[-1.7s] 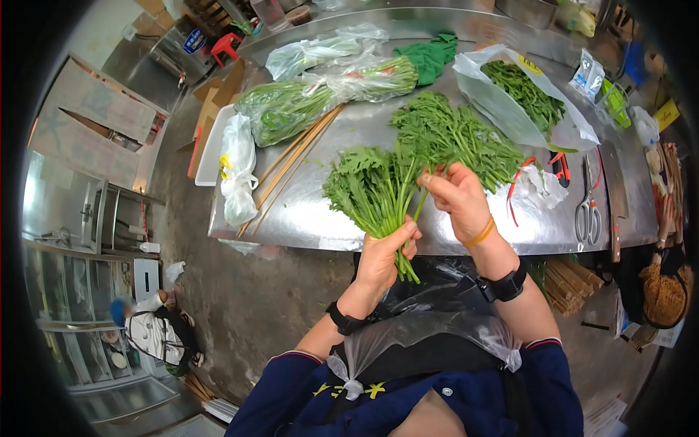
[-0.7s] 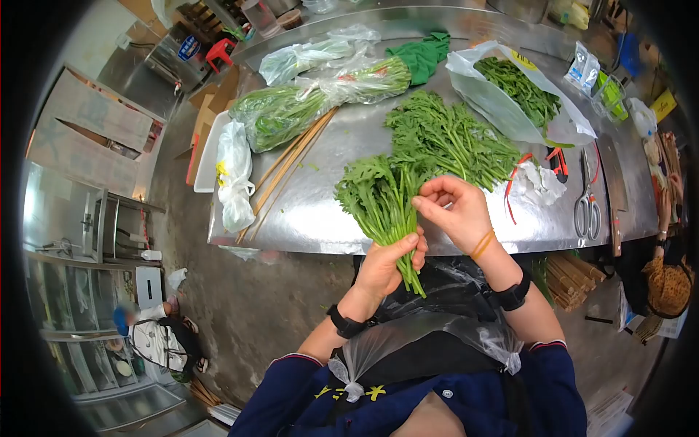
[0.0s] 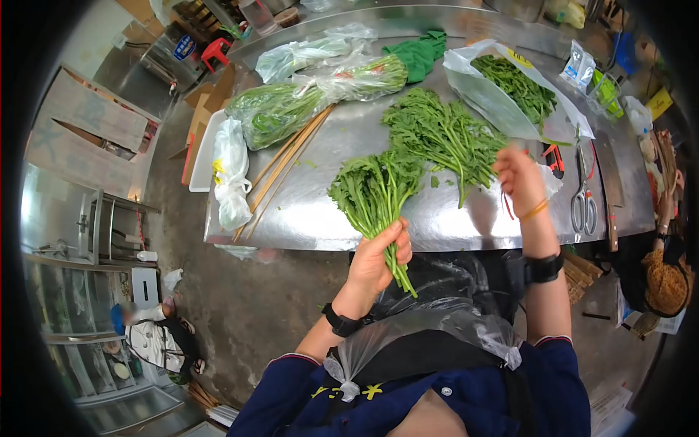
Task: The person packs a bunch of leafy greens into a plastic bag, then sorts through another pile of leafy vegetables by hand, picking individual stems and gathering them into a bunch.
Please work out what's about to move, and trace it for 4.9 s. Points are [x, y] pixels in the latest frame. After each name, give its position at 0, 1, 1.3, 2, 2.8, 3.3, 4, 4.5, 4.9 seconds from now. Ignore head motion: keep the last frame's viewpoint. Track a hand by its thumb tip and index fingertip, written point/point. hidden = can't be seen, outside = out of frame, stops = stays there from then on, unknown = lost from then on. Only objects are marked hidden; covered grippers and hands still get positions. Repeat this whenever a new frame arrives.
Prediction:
bunch of leafy greens: [376, 203] [375, 196] [372, 194] [342, 196] [350, 196] [355, 196] [363, 193] [354, 193] [336, 194]
leafy green stem: hidden hidden hidden hidden [453, 161] [401, 185] hidden hidden hidden
left hand: [395, 220]/[404, 222] [393, 208]/[406, 209] [397, 211]/[406, 212] [369, 203]/[379, 208] [380, 206]/[384, 211] [391, 207]/[396, 207] [396, 210]/[401, 208] [391, 209]/[393, 207] [372, 205]/[372, 206]
right hand: [505, 148]/[498, 155] [425, 230]/[426, 220] [426, 232]/[424, 225] [439, 208]/[441, 205] [456, 163]/[454, 154] [413, 205]/[408, 201] [405, 223]/[404, 213] [410, 229]/[411, 225] [453, 171]/[458, 170]

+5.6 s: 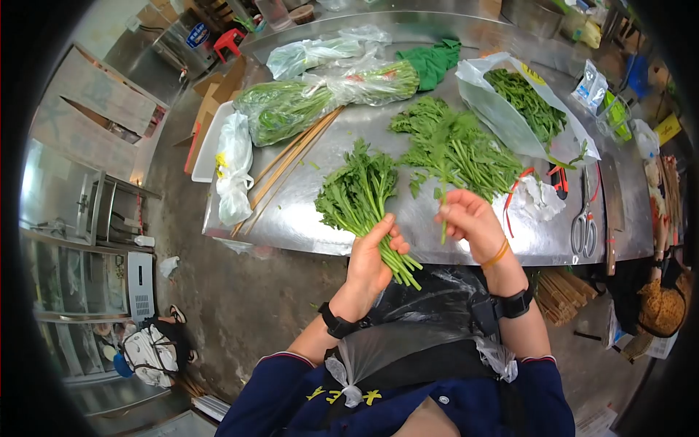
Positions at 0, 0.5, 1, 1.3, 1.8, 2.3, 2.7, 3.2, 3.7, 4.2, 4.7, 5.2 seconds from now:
bunch of leafy greens: [362, 199] [376, 201] [375, 204] [379, 207] [359, 203] [359, 203] [373, 210] [365, 202] [334, 198] [350, 200] [374, 199] [374, 199]
leafy green stem: [443, 180] [399, 193] hidden hidden hidden hidden hidden hidden hidden hidden hidden hidden
leafy green stem: hidden hidden hidden hidden hidden hidden hidden hidden hidden [457, 155] [397, 187] hidden
left hand: [388, 214]/[391, 214] [400, 224]/[404, 221] [403, 224]/[406, 219] [405, 227]/[407, 224] [388, 215]/[390, 216] [384, 216]/[389, 219] [389, 216]/[406, 220] [391, 217]/[404, 218] [363, 209]/[371, 216] [381, 213]/[381, 219] [403, 220]/[408, 215] [405, 226]/[405, 220]
right hand: [446, 203]/[443, 197] [409, 237]/[413, 232] [410, 213]/[411, 211] [457, 172]/[452, 181] [420, 229]/[413, 223] [424, 223]/[419, 211] [420, 214]/[415, 200] [406, 239]/[404, 231] [463, 181]/[467, 178] [470, 172]/[471, 166] [410, 228]/[407, 215] [409, 218]/[413, 213]

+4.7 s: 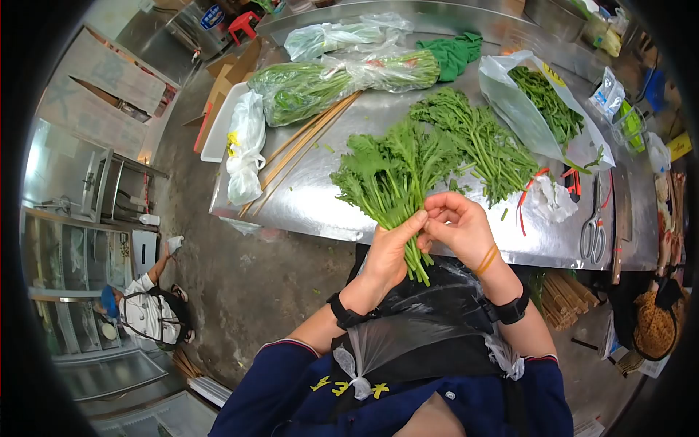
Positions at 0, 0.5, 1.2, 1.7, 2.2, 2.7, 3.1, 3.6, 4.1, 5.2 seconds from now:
bunch of leafy greens: [392, 186] [391, 186] [385, 189] [385, 189] [370, 186] [379, 187] [369, 190] [371, 189] [365, 185] [392, 194]
leafy green stem: hidden hidden hidden hidden hidden hidden [496, 103] [498, 98] [392, 174] hidden
left hand: [420, 209]/[425, 204] [421, 215]/[421, 209] [408, 207]/[415, 208] [406, 205]/[417, 209] [402, 206]/[407, 206] [408, 213]/[406, 216] [402, 209]/[400, 218] [402, 208]/[400, 215] [396, 203]/[400, 203] [421, 225]/[420, 222]
right hand: [426, 218]/[425, 204] [426, 207]/[430, 203] [432, 220]/[428, 211] [425, 220]/[425, 215] [481, 177]/[480, 172] [491, 155]/[494, 152] [522, 132]/[523, 130] [507, 140]/[504, 135] [416, 225]/[413, 215] [429, 181]/[433, 154]

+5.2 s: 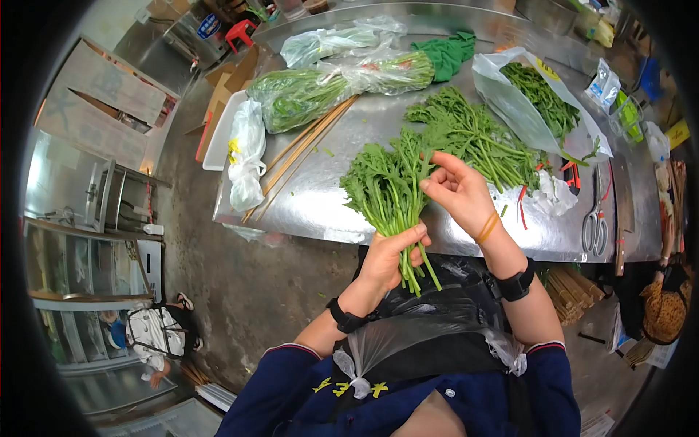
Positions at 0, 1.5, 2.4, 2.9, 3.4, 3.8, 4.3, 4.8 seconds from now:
bunch of leafy greens: [390, 194] [366, 186] [379, 192] [383, 190] [387, 189] [383, 188] [394, 189] [326, 178]
leafy green stem: hidden [440, 161] [417, 187] hidden hidden hidden hidden hidden
left hand: [420, 224]/[419, 221] [397, 201]/[400, 202] [408, 214]/[412, 207] [410, 214]/[413, 213] [403, 217]/[409, 210] [402, 214]/[407, 203] [410, 218]/[415, 212] [346, 195]/[356, 198]
right hand: [425, 179]/[429, 153] [443, 184]/[448, 169] [418, 193]/[415, 196] [454, 168]/[450, 182] [419, 203]/[414, 196] [439, 195]/[441, 183] [427, 206]/[429, 202] [460, 181]/[460, 166]

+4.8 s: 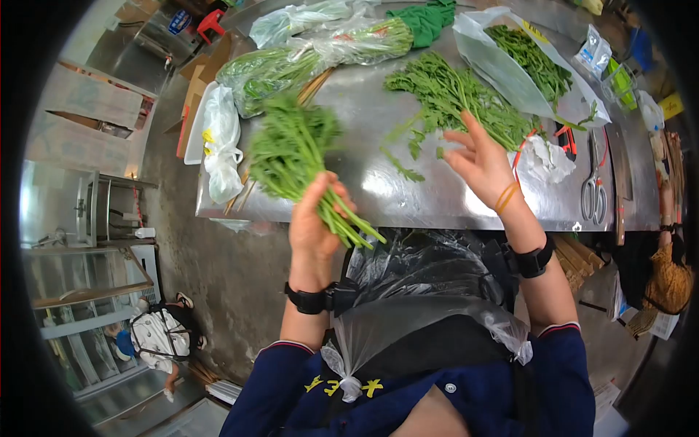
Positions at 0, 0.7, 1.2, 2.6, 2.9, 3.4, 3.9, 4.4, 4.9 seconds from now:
bunch of leafy greens: [300, 158] [322, 179] [324, 184] [373, 148] [379, 162] [395, 168] [374, 164] [369, 170] [359, 174]
leafy green stem: hidden hidden hidden [430, 157] [416, 172] hidden hidden hidden hidden
left hand: [323, 175]/[335, 176] [357, 211]/[359, 206] [354, 198]/[359, 194] [411, 173]/[410, 170] [416, 195]/[414, 188] [426, 201]/[422, 197] [411, 198]/[409, 188] [401, 201]/[399, 191] [395, 197]/[397, 190]
right hand: [449, 149]/[447, 133] [417, 250]/[419, 246] [490, 233]/[483, 222] [438, 176]/[435, 169] [420, 185]/[418, 182] [432, 184]/[426, 187] [424, 180]/[420, 192] [425, 170]/[430, 175] [425, 173]/[421, 177]

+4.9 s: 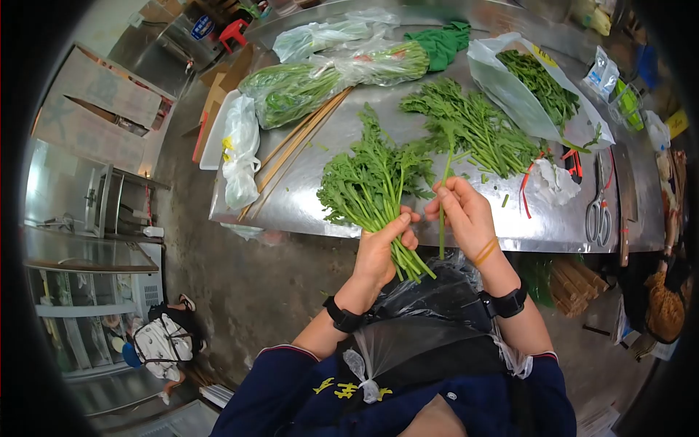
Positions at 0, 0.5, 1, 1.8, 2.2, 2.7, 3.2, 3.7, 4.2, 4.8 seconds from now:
bunch of leafy greens: [374, 190] [373, 185] [352, 178] [354, 187] [363, 183] [356, 179] [379, 182] [381, 184] [364, 188] [362, 189]
leafy green stem: hidden hidden hidden [436, 151] [379, 174] hidden hidden hidden hidden hidden
left hand: [406, 213]/[408, 207] [400, 211]/[403, 206] [380, 198]/[382, 196] [383, 200]/[386, 197] [395, 210]/[399, 204] [389, 207]/[393, 199] [417, 226]/[412, 211] [412, 229]/[412, 219] [410, 224]/[403, 209] [406, 221]/[401, 210]
right hand: [436, 192]/[432, 196] [413, 224]/[413, 215] [492, 146]/[497, 146] [440, 185]/[437, 181] [407, 218]/[413, 212] [409, 224]/[412, 216] [420, 168]/[427, 170] [440, 132]/[449, 117] [412, 181]/[420, 172] [424, 174]/[426, 169]

